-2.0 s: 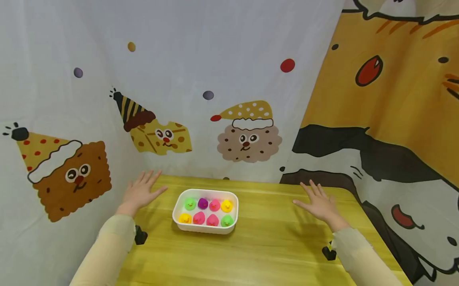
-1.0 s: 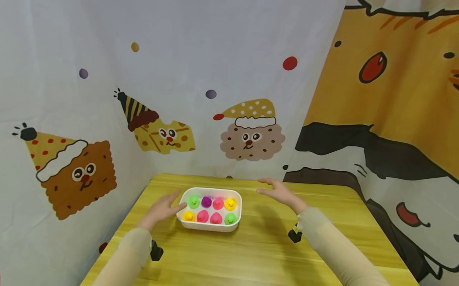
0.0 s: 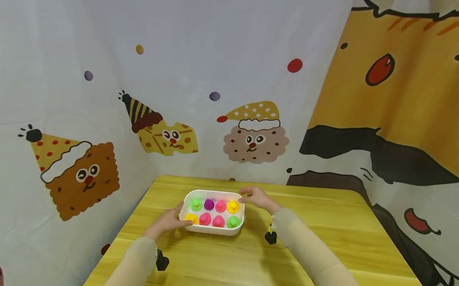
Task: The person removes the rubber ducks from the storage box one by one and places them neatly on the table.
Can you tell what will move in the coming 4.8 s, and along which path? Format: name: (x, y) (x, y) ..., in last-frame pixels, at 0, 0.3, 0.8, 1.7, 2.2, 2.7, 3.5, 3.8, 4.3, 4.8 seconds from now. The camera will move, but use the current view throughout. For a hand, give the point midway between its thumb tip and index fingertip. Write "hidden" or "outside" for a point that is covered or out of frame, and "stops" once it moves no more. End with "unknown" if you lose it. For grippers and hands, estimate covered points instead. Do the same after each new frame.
yellow rubber duck: (233, 207) (233, 207) (233, 207) (232, 207) (233, 208) (232, 204) (239, 196) (245, 194) (255, 195) (262, 198)
right hand: (239, 197) (237, 200) (235, 203) (232, 208) (232, 208) (232, 203) (239, 194) (246, 193) (255, 194) (262, 197)

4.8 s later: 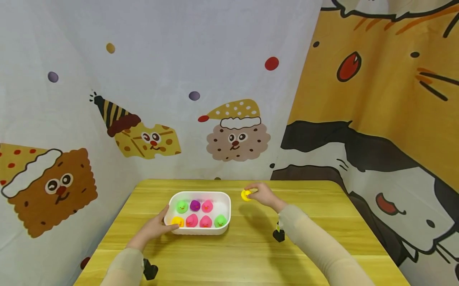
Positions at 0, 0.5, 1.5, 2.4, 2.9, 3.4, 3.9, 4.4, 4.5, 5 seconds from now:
right hand: (247, 194) (250, 198) (249, 202) (247, 204) (247, 203) (246, 199) (237, 200) (226, 206) (224, 207) (219, 216)

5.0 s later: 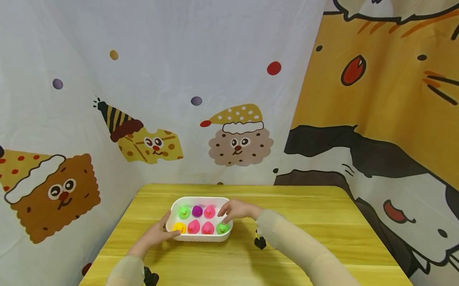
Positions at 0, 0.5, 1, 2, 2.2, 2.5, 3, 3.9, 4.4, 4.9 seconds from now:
green rubber duck: (223, 228) (223, 228) (222, 227) (221, 228) (221, 227) (221, 226) (223, 220) (232, 209) (242, 205) (251, 207)
right hand: (221, 222) (221, 227) (222, 230) (222, 231) (221, 229) (221, 226) (222, 221) (232, 210) (243, 207) (252, 208)

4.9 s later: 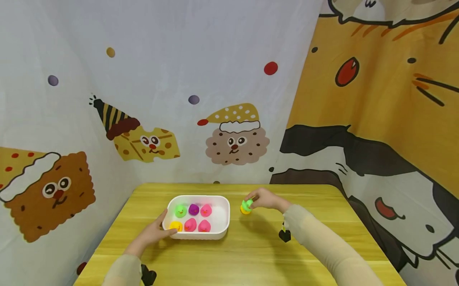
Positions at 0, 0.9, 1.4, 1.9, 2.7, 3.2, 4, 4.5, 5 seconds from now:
green rubber duck: (247, 205) (257, 204) (260, 206) stops
right hand: (249, 206) (258, 205) (261, 207) (263, 209) (261, 209) (260, 208) (261, 206) (253, 200) (234, 201)

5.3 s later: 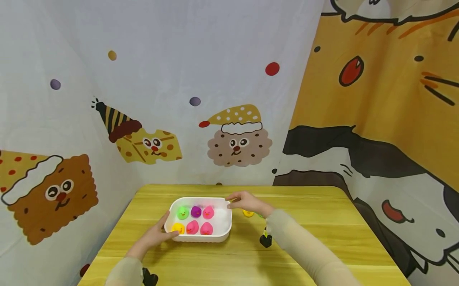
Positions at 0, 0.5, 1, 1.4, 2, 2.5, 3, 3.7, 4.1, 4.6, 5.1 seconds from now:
pink rubber duck: (207, 229) (207, 229) (207, 229) (207, 229) (207, 229) (207, 229) (207, 229) (207, 225) (207, 223) (212, 217) (217, 215)
right hand: (227, 205) (213, 210) (205, 218) (204, 220) (203, 228) (204, 230) (204, 232) (205, 225) (206, 223) (210, 218) (216, 215)

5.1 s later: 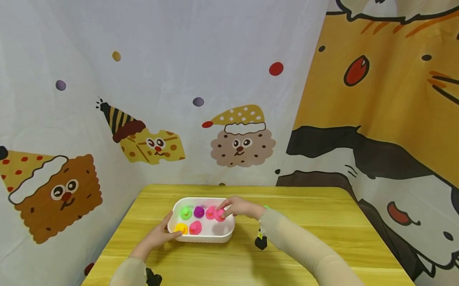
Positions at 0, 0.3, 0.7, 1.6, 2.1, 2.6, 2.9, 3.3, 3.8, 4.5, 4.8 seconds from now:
pink rubber duck: (220, 215) (223, 213) (230, 210) (248, 209) (259, 206) (269, 205) (274, 204) (280, 206) (283, 210) stops
right hand: (219, 215) (223, 214) (230, 211) (250, 208) (260, 206) (270, 205) (274, 204) (281, 205) (283, 209) (283, 215) (282, 214)

